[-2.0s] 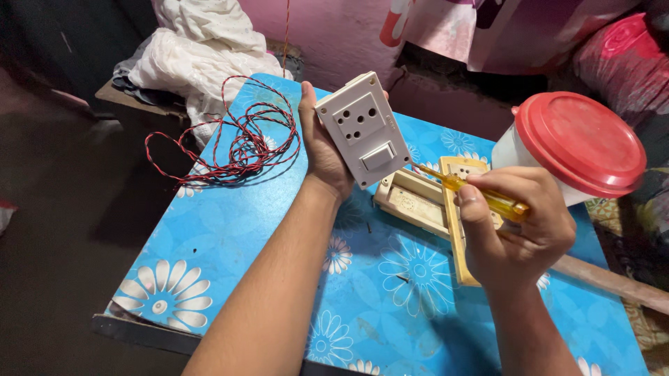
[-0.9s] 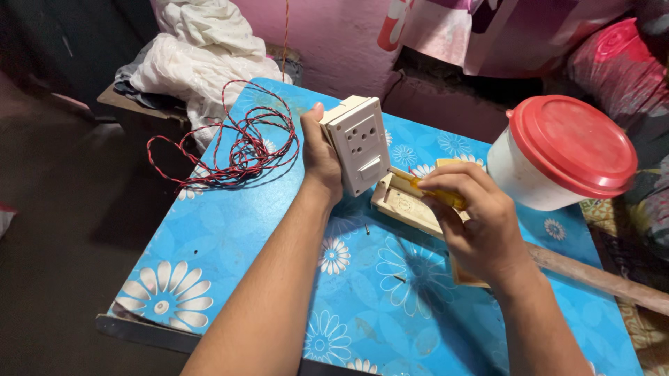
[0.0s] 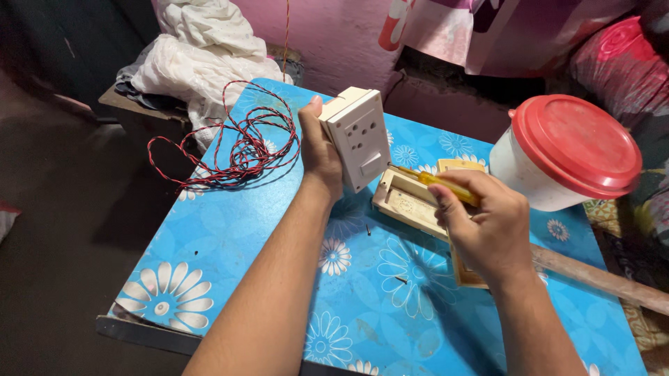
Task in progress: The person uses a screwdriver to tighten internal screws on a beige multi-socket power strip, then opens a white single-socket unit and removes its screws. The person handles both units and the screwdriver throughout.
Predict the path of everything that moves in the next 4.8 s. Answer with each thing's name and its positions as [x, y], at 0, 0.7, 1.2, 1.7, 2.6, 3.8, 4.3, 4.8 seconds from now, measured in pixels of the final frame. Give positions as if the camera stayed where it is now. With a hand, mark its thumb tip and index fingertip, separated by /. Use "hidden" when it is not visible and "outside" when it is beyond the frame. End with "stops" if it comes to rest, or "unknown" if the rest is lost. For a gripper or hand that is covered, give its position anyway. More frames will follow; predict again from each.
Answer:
yellow-handled screwdriver: [437, 184] [430, 184] [420, 188] [429, 184] [427, 185] [431, 191] stops
left hand: [311, 100]/[354, 101] [307, 100]/[356, 105] [321, 102]/[357, 113] [314, 100]/[355, 107] [308, 100]/[358, 107] [313, 100]/[363, 105] [318, 100]/[367, 109] [323, 100]/[369, 107]
right hand: [435, 189]/[440, 179] [438, 183]/[443, 186] [421, 199]/[421, 186] [430, 185]/[437, 185] [430, 187]/[436, 185] [428, 194]/[435, 190] [427, 196]/[436, 187] [423, 198]/[430, 186]

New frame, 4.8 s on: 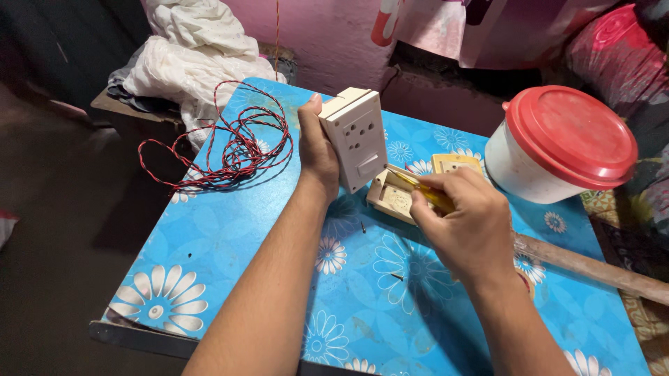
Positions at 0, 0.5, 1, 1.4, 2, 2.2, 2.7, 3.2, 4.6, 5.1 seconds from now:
yellow-handled screwdriver: [422, 188] [422, 188] [399, 197] [400, 199] [398, 205] [394, 207] stops
white socket faceplate with switch: [358, 143] [350, 139] [333, 129] [334, 127] [337, 127] [340, 128] [359, 139] [353, 137] stops
cream socket back box: [343, 133] [338, 130] [328, 125] [327, 124] [328, 122] [329, 123] [342, 127] stops
left hand: [312, 98]/[359, 103] [300, 100]/[352, 101] [274, 104]/[323, 96] [273, 104]/[321, 97] [277, 103]/[326, 96] [281, 101]/[325, 94] [303, 103]/[341, 96] [294, 104]/[333, 98] [296, 104]/[335, 101] [297, 105]/[342, 101]
right hand: [416, 195]/[423, 182] [423, 201]/[417, 181] [389, 205]/[404, 184] [390, 199]/[399, 197] [388, 201]/[398, 203] [384, 203]/[395, 205] [386, 206]/[393, 208] [387, 217]/[392, 205] [386, 215]/[398, 203] [384, 215]/[402, 194]

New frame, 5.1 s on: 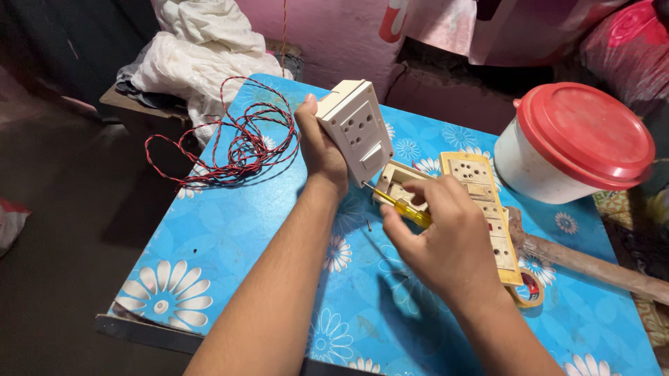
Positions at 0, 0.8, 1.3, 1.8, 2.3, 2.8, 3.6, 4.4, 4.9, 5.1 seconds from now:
yellow-handled screwdriver: [400, 207] [401, 207] [392, 213] [460, 175] [448, 178] [492, 166] [519, 187] [509, 188] [503, 190] [501, 192]
white socket faceplate with switch: [361, 135] [359, 136] [355, 133] [368, 132] [387, 140] [411, 160] [498, 137] [488, 144] [480, 154] [475, 165]
cream socket back box: [346, 125] [346, 126] [343, 127] [354, 137] [378, 142] [365, 128] [373, 139] stops
left hand: [304, 102]/[349, 99] [302, 101]/[343, 100] [299, 102]/[343, 98] [309, 102]/[364, 98] [327, 115]/[389, 110] [314, 107]/[372, 106] [322, 93]/[390, 88] [324, 92]/[392, 87] [323, 94]/[390, 96] [322, 91]/[390, 97]
right hand: [391, 214]/[409, 193] [393, 213]/[407, 199] [384, 219]/[400, 196] [416, 187]/[453, 145] [395, 197]/[435, 152] [455, 175]/[462, 151] [575, 146]/[513, 165] [563, 146]/[499, 169] [558, 146]/[497, 173] [553, 146]/[490, 171]

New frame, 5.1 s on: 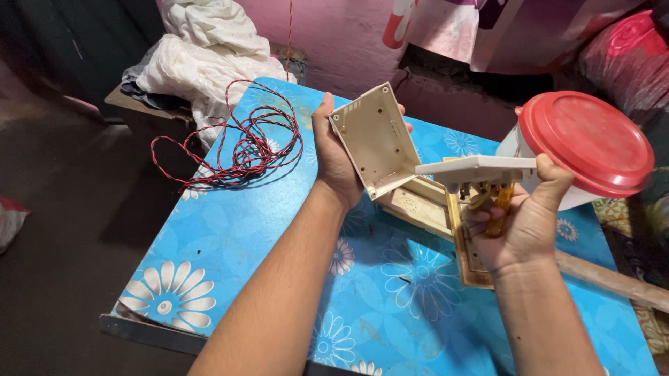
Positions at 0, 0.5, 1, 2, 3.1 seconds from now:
yellow-handled screwdriver: [503, 197] [501, 196] [497, 195] [478, 202] [496, 197]
white socket faceplate with switch: [478, 170] [470, 161] [468, 160] [430, 185] [480, 149]
cream socket back box: [374, 141] [374, 139] [366, 130] [348, 117] [393, 157]
left hand: [327, 94]/[394, 101] [322, 94]/[396, 103] [309, 93]/[375, 88] [285, 93]/[348, 84] [346, 97]/[420, 124]
right hand: [556, 153]/[493, 176] [546, 153]/[489, 167] [546, 149]/[483, 165] [495, 159]/[461, 171] [554, 158]/[484, 170]

